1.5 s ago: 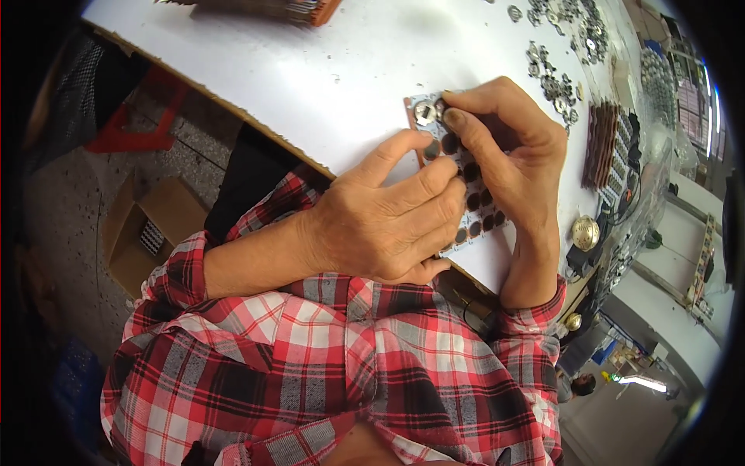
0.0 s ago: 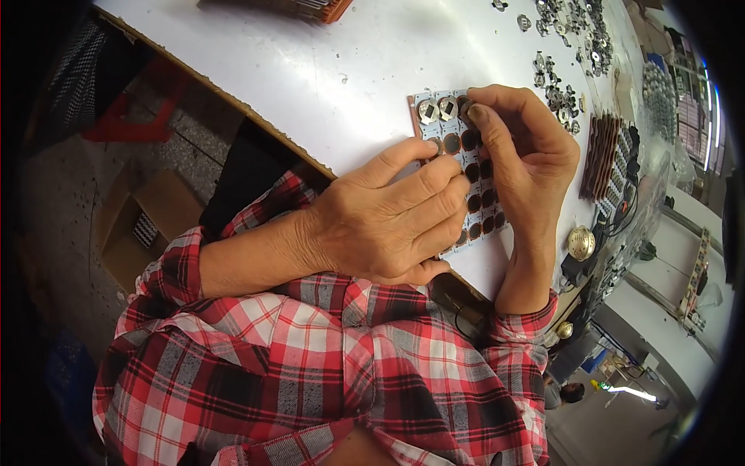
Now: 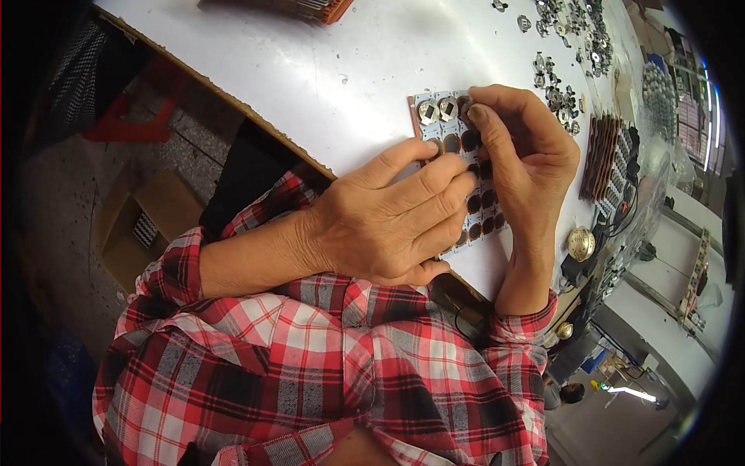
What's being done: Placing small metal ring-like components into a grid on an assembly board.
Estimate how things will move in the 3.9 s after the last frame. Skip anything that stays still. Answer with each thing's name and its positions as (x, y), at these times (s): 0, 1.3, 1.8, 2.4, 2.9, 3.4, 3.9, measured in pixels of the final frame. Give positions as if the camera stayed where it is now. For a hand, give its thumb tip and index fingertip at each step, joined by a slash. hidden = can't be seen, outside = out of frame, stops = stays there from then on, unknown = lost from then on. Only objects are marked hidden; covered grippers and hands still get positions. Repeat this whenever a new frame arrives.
round metal clip: hidden (551, 85) (557, 102) (521, 108) (500, 122) (485, 113) (487, 114)
left hand: (438, 255)/(450, 208) (455, 260)/(448, 198) (456, 261)/(446, 198) (452, 257)/(447, 199) (458, 265)/(447, 202) (455, 267)/(447, 205) (452, 264)/(459, 193)
right hand: (479, 108)/(477, 95) (545, 84)/(547, 73) (575, 97)/(561, 93) (524, 114)/(527, 93) (510, 124)/(504, 117) (499, 112)/(493, 107) (492, 116)/(495, 92)

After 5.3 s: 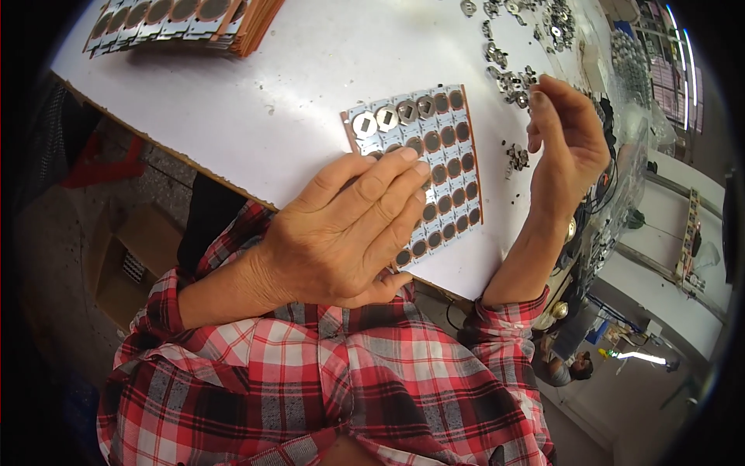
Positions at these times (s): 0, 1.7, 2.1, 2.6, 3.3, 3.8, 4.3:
round metal clip: (532, 90) (444, 103) stops
round metal clip: hidden hidden hidden (541, 112) (470, 92) (460, 96) (458, 99)
right hand: (532, 96)/(535, 80) (454, 100)/(457, 79) (451, 105)/(449, 88) (541, 119)/(542, 102) (472, 101)/(473, 80) (464, 101)/(465, 81) (466, 100)/(463, 89)

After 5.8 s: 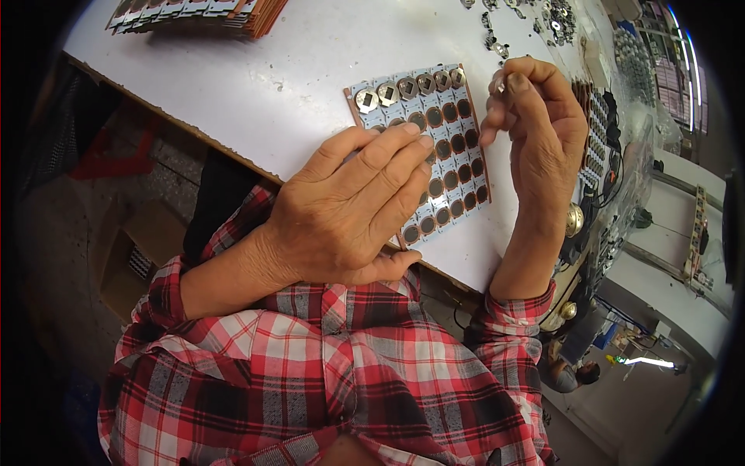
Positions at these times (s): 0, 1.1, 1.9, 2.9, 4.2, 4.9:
circuit board with grid of round pads: (425, 151) (440, 149) (445, 147) (430, 147) stops
round metal clip: (502, 86) (405, 136) (405, 127) (394, 120) stops
round metal clip: hidden hidden hidden (522, 94) (458, 116) (429, 121)
left hand: (418, 246)/(417, 170) (410, 234)/(428, 201) (414, 233)/(425, 208) (407, 226)/(412, 203) (413, 235)/(428, 196) (413, 235)/(429, 194)
right hand: (518, 76)/(506, 64) (422, 129)/(416, 87) (420, 124)/(423, 74) (518, 103)/(523, 82) (463, 113)/(446, 95) (448, 113)/(440, 62)

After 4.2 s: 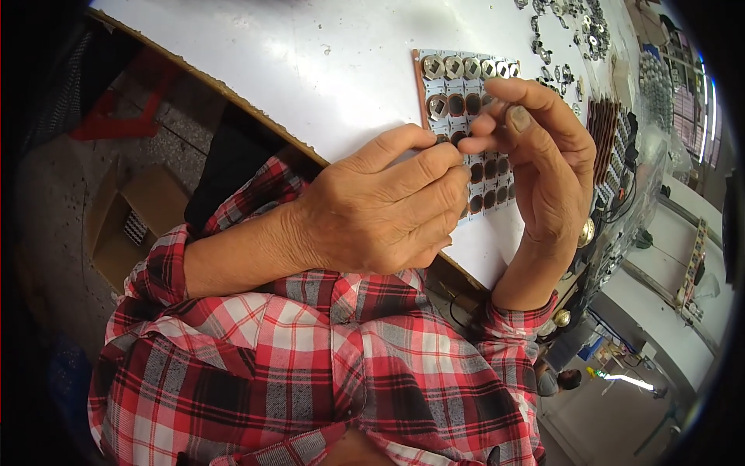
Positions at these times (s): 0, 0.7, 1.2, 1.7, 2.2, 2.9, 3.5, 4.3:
round metal clip: (508, 114) (474, 113) (459, 108) (457, 106) (447, 104) (450, 98) stops
round metal clip: hidden hidden hidden hidden hidden (562, 157) (566, 148) (488, 129)
right hand: (509, 111)/(494, 90) (489, 108)/(490, 56) (470, 103)/(501, 40) (467, 106)/(486, 62) (456, 107)/(463, 64) (578, 134)/(578, 129) (567, 142)/(568, 139) (500, 128)/(502, 112)

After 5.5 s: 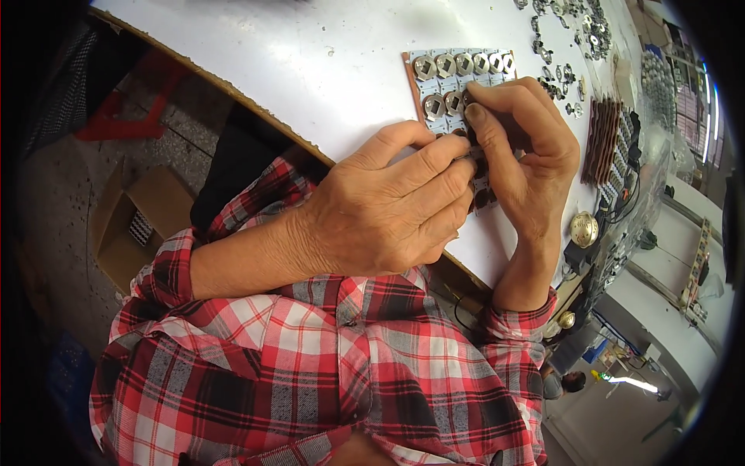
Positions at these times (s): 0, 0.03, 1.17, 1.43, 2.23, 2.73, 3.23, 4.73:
round metal clip: hidden hidden (545, 124) (569, 129) (525, 108) (492, 93) (484, 95) (482, 92)
right hand: (480, 106)/(480, 91) (480, 107)/(478, 89) (547, 131)/(547, 123) (576, 127)/(570, 109) (527, 116)/(531, 91) (495, 98)/(498, 76) (492, 102)/(492, 89) (551, 98)/(556, 91)

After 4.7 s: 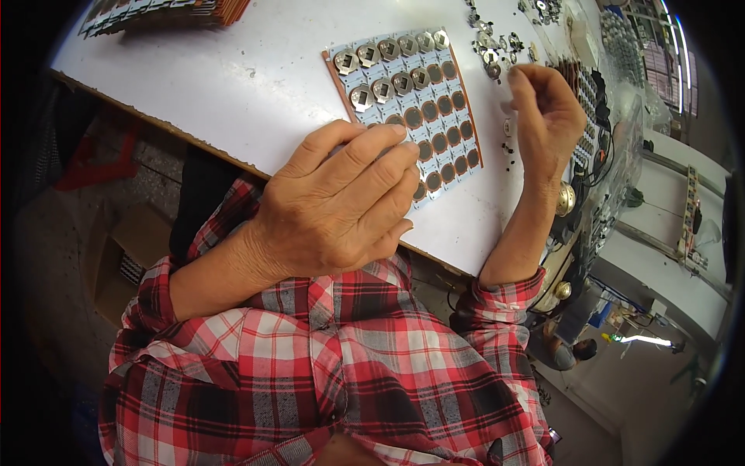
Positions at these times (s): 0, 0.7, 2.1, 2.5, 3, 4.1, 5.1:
round metal clip: hidden (513, 74) (517, 67) (517, 76) (469, 84) (453, 85) (450, 82)
left hand: (403, 213)/(411, 172) (521, 53)/(509, 53) (498, 51)/(496, 47) (509, 5)/outside (362, 148)/(395, 120) (416, 187)/(416, 176) (419, 160)/(437, 141)
right hand: (505, 72)/(510, 64) (515, 73)/(503, 78) (527, 73)/(510, 58) (524, 86)/(515, 65) (477, 94)/(472, 74) (461, 87)/(460, 72) (478, 84)/(483, 59)

